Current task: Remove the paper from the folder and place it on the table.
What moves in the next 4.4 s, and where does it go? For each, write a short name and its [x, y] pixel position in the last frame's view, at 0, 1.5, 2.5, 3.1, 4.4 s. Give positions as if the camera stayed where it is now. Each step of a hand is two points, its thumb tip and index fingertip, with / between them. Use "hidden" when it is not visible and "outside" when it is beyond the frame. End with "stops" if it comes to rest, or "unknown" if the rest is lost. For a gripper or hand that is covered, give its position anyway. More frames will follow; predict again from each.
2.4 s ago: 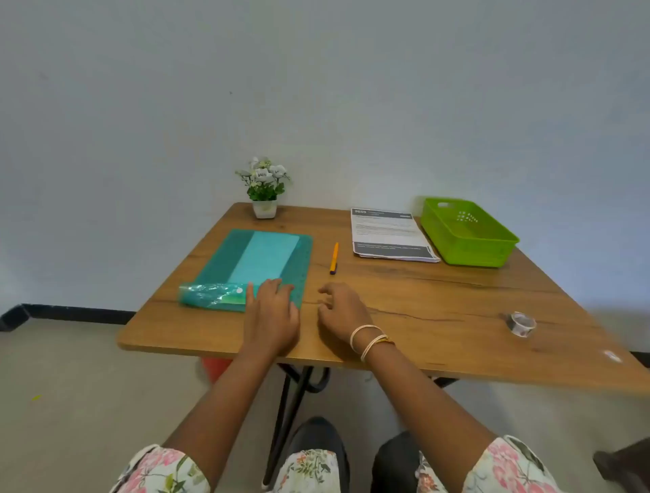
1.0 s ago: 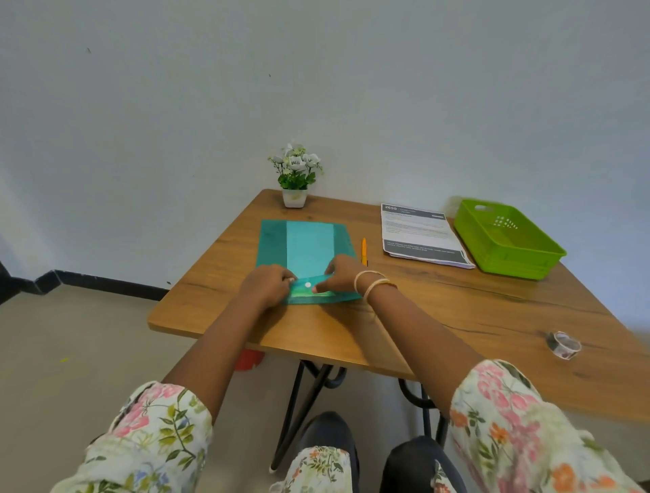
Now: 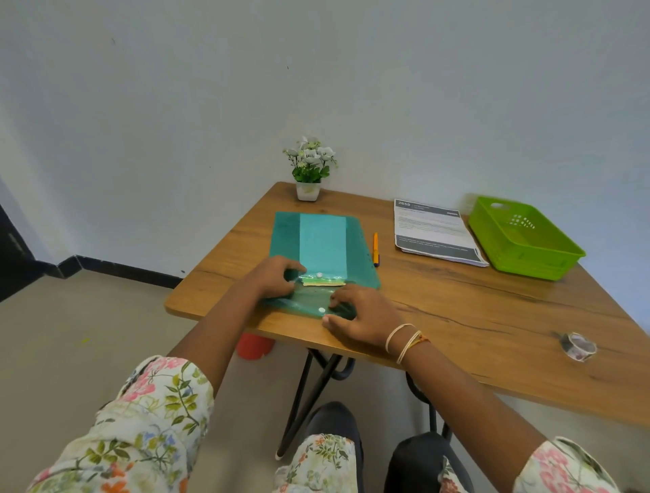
left hand: [290, 287]/[302, 268] [296, 264]/[298, 262] [304, 271]/[297, 253] [291, 259]/[293, 257] [303, 272]/[298, 259]
right hand: [324, 315]/[332, 307] [328, 306]/[332, 303] [335, 283]/[342, 252] [326, 271]/[321, 272] [323, 276]/[318, 271]

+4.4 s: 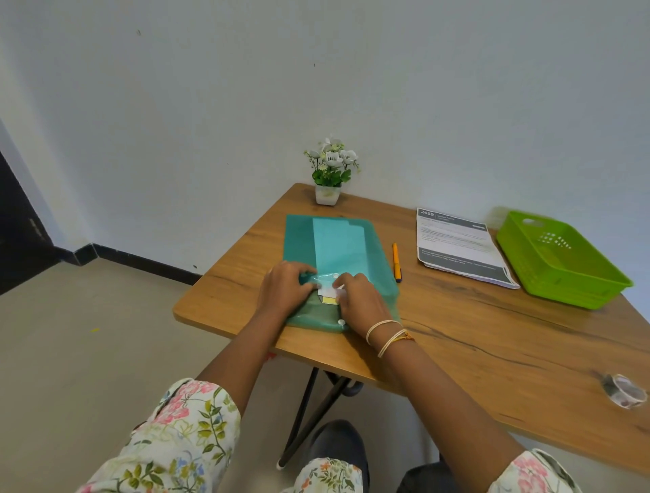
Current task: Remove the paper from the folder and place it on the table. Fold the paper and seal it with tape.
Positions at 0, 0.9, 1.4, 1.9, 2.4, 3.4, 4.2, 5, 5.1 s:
teal plastic folder: [339, 264] [345, 260] [367, 283] [362, 281] [362, 271] [314, 257] stops
white envelope: [339, 259] [397, 260] [453, 275] [461, 331] [478, 342] [429, 329] [383, 269] [364, 256] [364, 257]
left hand: [319, 284]/[315, 270] [328, 287]/[332, 275] [372, 294]/[361, 294] [395, 305]/[366, 303] [358, 319]/[371, 305] [381, 309]/[384, 292] [371, 295]/[370, 266] [376, 293]/[374, 277] [376, 294]/[373, 277]
right hand: [341, 290]/[336, 284] [452, 229]/[447, 226] [507, 254]/[510, 247] [557, 302]/[538, 312] [550, 342]/[559, 334] [488, 329]/[490, 318] [399, 300]/[402, 281] [420, 258]/[429, 260] [426, 254]/[428, 261]

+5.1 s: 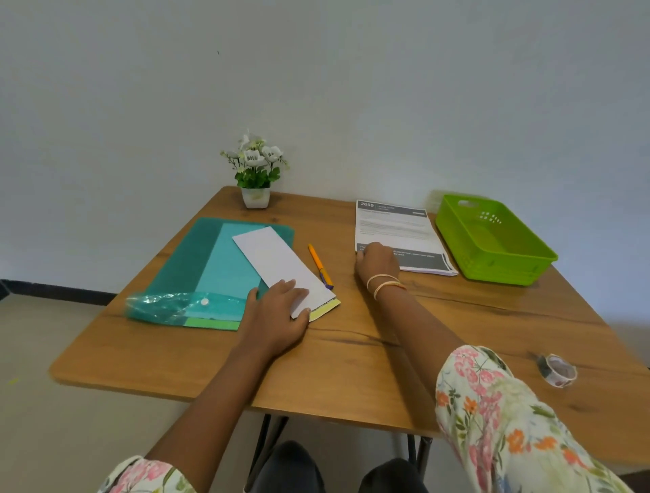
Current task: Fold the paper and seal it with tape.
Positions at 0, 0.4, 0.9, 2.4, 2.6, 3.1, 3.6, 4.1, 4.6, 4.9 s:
printed paper sheet: [400, 236] [383, 243] [385, 306] [447, 333] [444, 332] [445, 336] [445, 338] [436, 334] [445, 331] [436, 332]
left hand: [308, 306]/[305, 287] [309, 304]/[304, 287] [285, 283]/[292, 293] [390, 346]/[383, 301] [388, 346]/[386, 325] [362, 326]/[371, 310] [363, 311]/[351, 301] [367, 305]/[358, 294] [388, 323]/[388, 308] [387, 331]/[377, 302]
right hand: [362, 251]/[366, 258] [384, 252]/[377, 249] [475, 330]/[474, 331] [410, 335]/[408, 315] [416, 335]/[410, 319] [377, 353]/[387, 323] [392, 344]/[391, 332] [381, 355]/[389, 327] [419, 348]/[431, 326] [408, 351]/[413, 335]

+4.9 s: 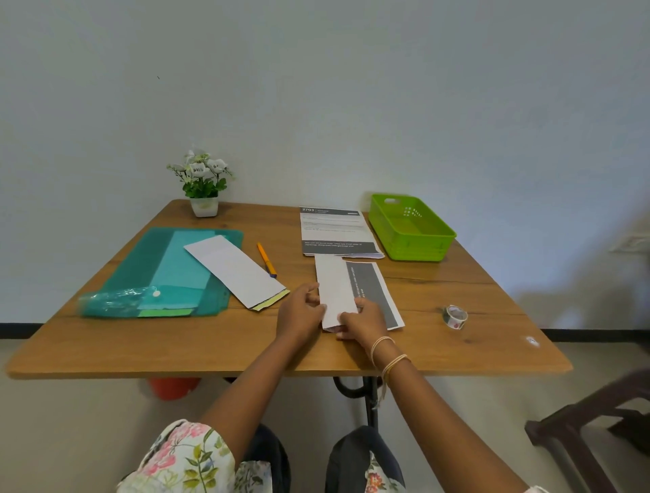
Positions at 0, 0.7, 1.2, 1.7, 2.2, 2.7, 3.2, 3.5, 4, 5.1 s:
white envelope: [235, 271] [235, 271] [235, 271] [235, 271] [235, 271] [235, 271] [230, 271] [227, 270] [228, 271] [222, 267]
printed paper sheet: [355, 292] [347, 286] [339, 301] [345, 306] [340, 306] [342, 306] [353, 294] [344, 294] [352, 311] [316, 312]
left hand: [323, 302]/[314, 281] [321, 293]/[323, 270] [335, 306]/[338, 290] [334, 311]/[335, 295] [327, 310]/[327, 289] [326, 308]/[327, 292] [267, 296]/[264, 284] [267, 293]/[259, 287] [268, 296]/[251, 293] [263, 288]/[261, 295]
right hand: [340, 315]/[345, 304] [338, 306]/[344, 291] [373, 309]/[370, 299] [369, 294]/[363, 283] [344, 312]/[352, 290] [356, 311]/[365, 290] [344, 305]/[358, 290] [330, 296]/[350, 286] [334, 310]/[354, 300] [300, 310]/[311, 295]

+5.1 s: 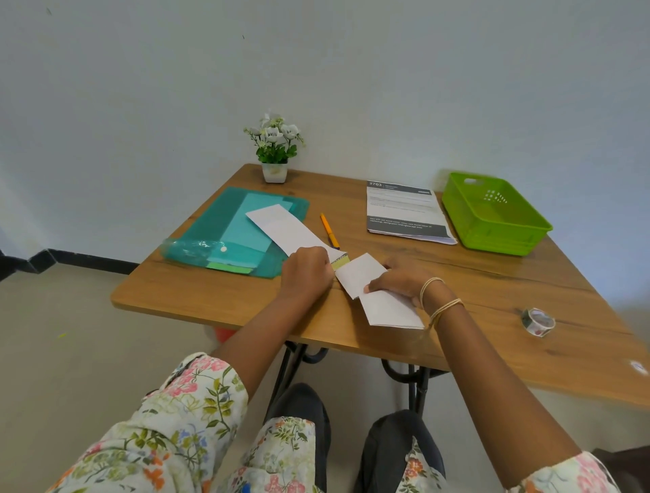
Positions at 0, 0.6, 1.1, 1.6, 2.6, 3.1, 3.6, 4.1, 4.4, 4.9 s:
white envelope: [292, 234] [308, 237] [320, 235] [333, 237] [329, 237] [329, 238] [331, 238] [333, 238] [319, 239] [321, 238]
printed paper sheet: [378, 292] [377, 285] [358, 292] [360, 292] [364, 296] [360, 293] [377, 287] [354, 304] [358, 296] [370, 296]
left hand: [326, 260]/[323, 267] [329, 266]/[327, 272] [340, 269]/[336, 261] [345, 271]/[341, 258] [348, 271]/[340, 255] [333, 266]/[330, 264] [328, 266]/[325, 269] [338, 266]/[333, 269] stops
right hand: [362, 287]/[373, 274] [384, 274]/[376, 254] [347, 271]/[359, 270] [354, 276]/[362, 271] [356, 276]/[360, 273] [358, 277]/[362, 267] [376, 270]/[395, 248] [352, 297]/[355, 280] [351, 297]/[358, 288] [358, 274]/[372, 284]

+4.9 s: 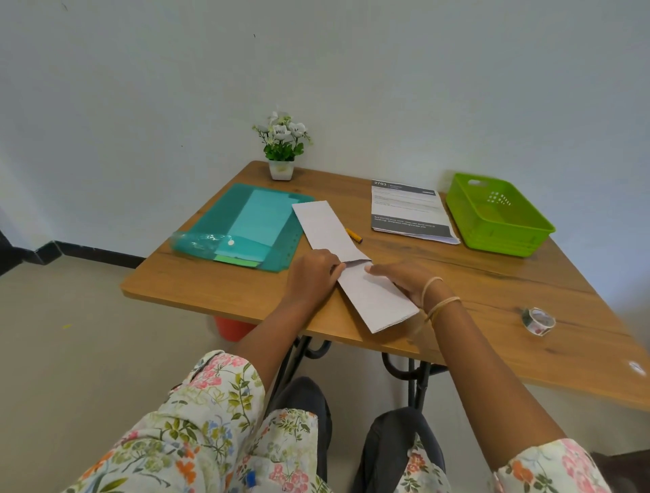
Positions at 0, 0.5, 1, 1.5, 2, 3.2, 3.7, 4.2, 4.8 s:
printed paper sheet: [374, 292] [362, 275] [360, 271] [356, 271] [358, 266] hidden hidden hidden hidden
left hand: [342, 262]/[335, 267] [346, 267]/[341, 268] [343, 263]/[339, 264] [341, 262]/[338, 264] [347, 267]/[344, 266] [350, 271]/[348, 261] [346, 275]/[346, 269] [339, 276]/[345, 267] [332, 265]/[333, 258]
right hand: [363, 270]/[376, 280] [365, 275]/[379, 270] [369, 282]/[368, 265] [362, 279]/[361, 266] [350, 267]/[364, 262] [358, 272]/[363, 259] [361, 275]/[359, 267] [364, 273]/[370, 272] [351, 256]/[357, 256]

